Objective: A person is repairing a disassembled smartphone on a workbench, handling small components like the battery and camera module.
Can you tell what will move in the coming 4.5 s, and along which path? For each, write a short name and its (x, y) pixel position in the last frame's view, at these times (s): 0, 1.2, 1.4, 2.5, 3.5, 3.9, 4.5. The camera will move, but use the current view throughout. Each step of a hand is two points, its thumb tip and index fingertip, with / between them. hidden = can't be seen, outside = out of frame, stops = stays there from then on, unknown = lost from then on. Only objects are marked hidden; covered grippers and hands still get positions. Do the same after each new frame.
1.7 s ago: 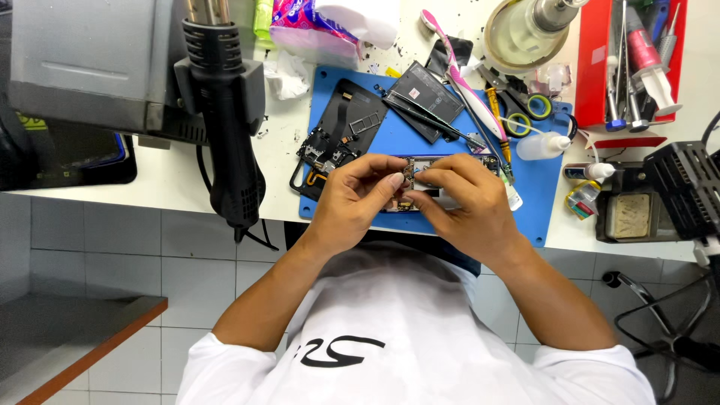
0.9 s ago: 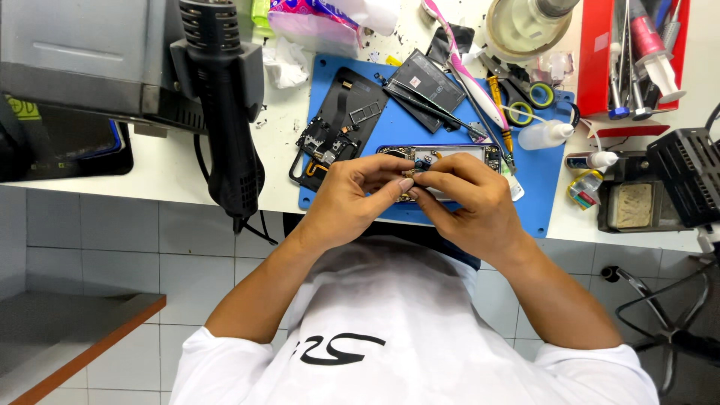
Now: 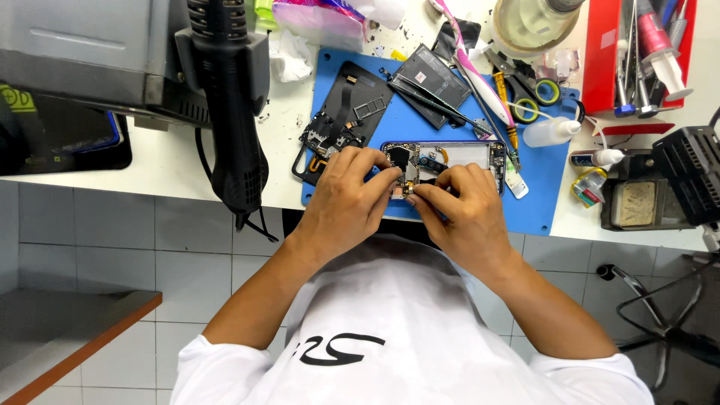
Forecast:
left hand: (388, 183)/(399, 175) (382, 188)/(399, 177) (382, 188)/(399, 179) (385, 191)/(403, 183) (378, 195)/(398, 183) stops
right hand: (415, 191)/(417, 195) (413, 190)/(415, 189) (412, 190)/(413, 190) (412, 195)/(411, 190) (409, 191)/(411, 191) (408, 190)/(412, 185) (410, 190)/(407, 183)

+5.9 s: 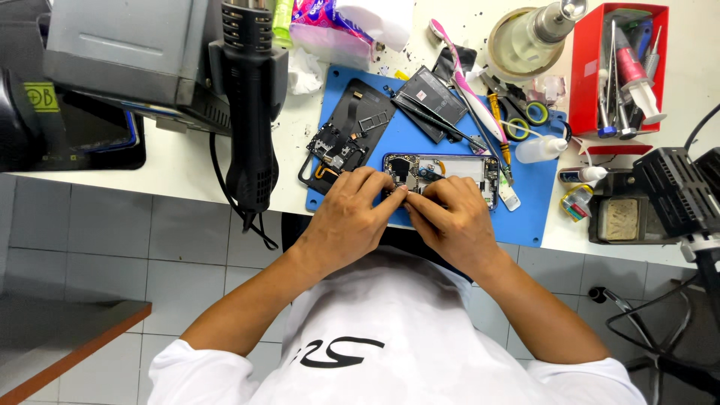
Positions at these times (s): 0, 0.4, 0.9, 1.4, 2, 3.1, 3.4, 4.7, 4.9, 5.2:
long blue-black camera module with orange flex cable: (430, 174) (430, 174) (430, 174) (430, 174) (430, 174) (430, 174) (431, 179) (402, 200) stops
right hand: (411, 200)/(408, 199) (412, 200)/(408, 197) (413, 202)/(411, 196) (424, 199)/(416, 197) (411, 209)/(407, 205) (454, 173)/(451, 167) (440, 184)/(447, 176) (414, 203)/(417, 200) stops

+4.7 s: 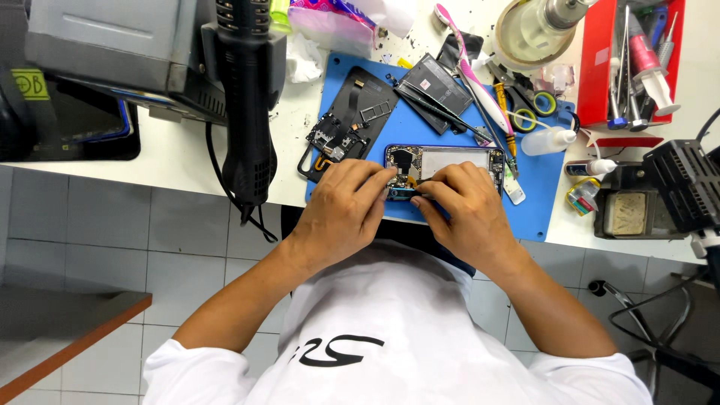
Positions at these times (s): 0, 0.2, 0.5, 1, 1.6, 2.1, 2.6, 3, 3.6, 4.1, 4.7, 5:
left hand: (382, 190)/(397, 172) (390, 200)/(398, 185) (389, 196)/(394, 191) (390, 195)/(394, 191) (391, 195)/(397, 192) (387, 193)/(394, 191) (394, 200)/(396, 197) (400, 205)/(406, 198) (396, 207)/(406, 197) stops
right hand: (417, 196)/(420, 192) (417, 196)/(420, 194) (416, 197)/(419, 193) (421, 194)/(421, 194) (425, 194)/(419, 193) (427, 197)/(410, 195) (441, 195)/(415, 198) (430, 189)/(419, 181) (422, 202)/(408, 193) (415, 207)/(410, 193) (410, 205)/(402, 189) (408, 205)/(401, 188)

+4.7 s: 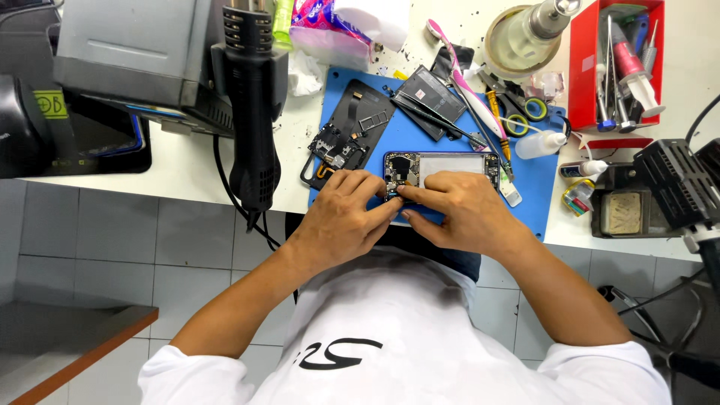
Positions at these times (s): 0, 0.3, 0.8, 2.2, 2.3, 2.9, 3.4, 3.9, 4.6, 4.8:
left hand: (389, 211)/(402, 201) (392, 214)/(404, 200) (383, 211)/(401, 200) (384, 208)/(398, 204) (384, 208)/(398, 202) (385, 209)/(396, 205) (382, 209)/(399, 205) (379, 209)/(395, 205) (378, 208)/(395, 201) (360, 157)/(373, 143)
right hand: (410, 209)/(402, 194) (407, 209)/(401, 193) (405, 212)/(401, 193) (405, 210)/(400, 184) (405, 210)/(400, 184) (401, 215)/(400, 185) (419, 200)/(410, 185) (418, 195)/(425, 193) (407, 197)/(420, 187) (419, 197)/(421, 177)

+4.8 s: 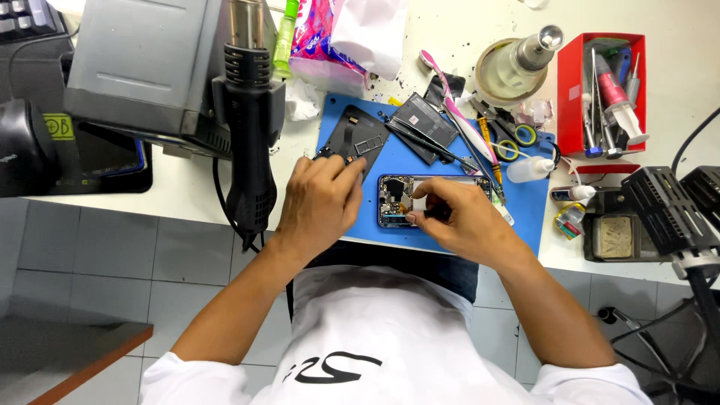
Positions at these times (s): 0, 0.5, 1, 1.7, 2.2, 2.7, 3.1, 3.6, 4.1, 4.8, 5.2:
tiny copper-backed camera module: hidden hidden (386, 174) (412, 194) (412, 199) (402, 194) (388, 200) stops
left hand: (354, 179)/(367, 165) (366, 164)/(359, 162) (386, 169)/(382, 176) (410, 194)/(404, 187) (411, 195)/(410, 189) (371, 182)/(377, 177) (374, 200)/(379, 193) (374, 210)/(377, 198) (377, 212)/(383, 208) (377, 208)/(381, 206) (375, 206)/(380, 204)
right hand: (412, 218)/(414, 199) (418, 209)/(416, 181) (404, 233)/(408, 177) (402, 194)/(401, 188) (408, 196)/(407, 191) (407, 195)/(405, 192) (396, 205)/(398, 201) (393, 202)/(392, 198) (396, 204)/(395, 200) (400, 204)/(394, 200) (397, 206)/(389, 202)

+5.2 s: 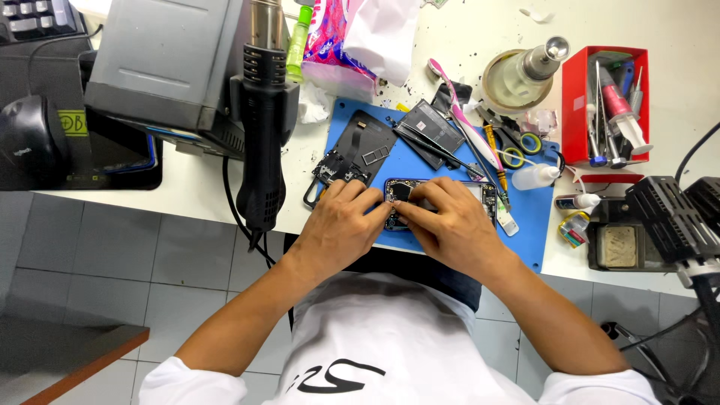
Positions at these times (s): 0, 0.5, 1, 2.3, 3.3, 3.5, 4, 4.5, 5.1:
right hand: (403, 212)/(396, 208) (402, 215)/(396, 206) (401, 214)/(395, 202) (404, 227)/(405, 205) (394, 225)/(395, 203) (394, 230)/(395, 204) (390, 238)/(392, 205) (391, 241)/(395, 206) (400, 235)/(404, 210)

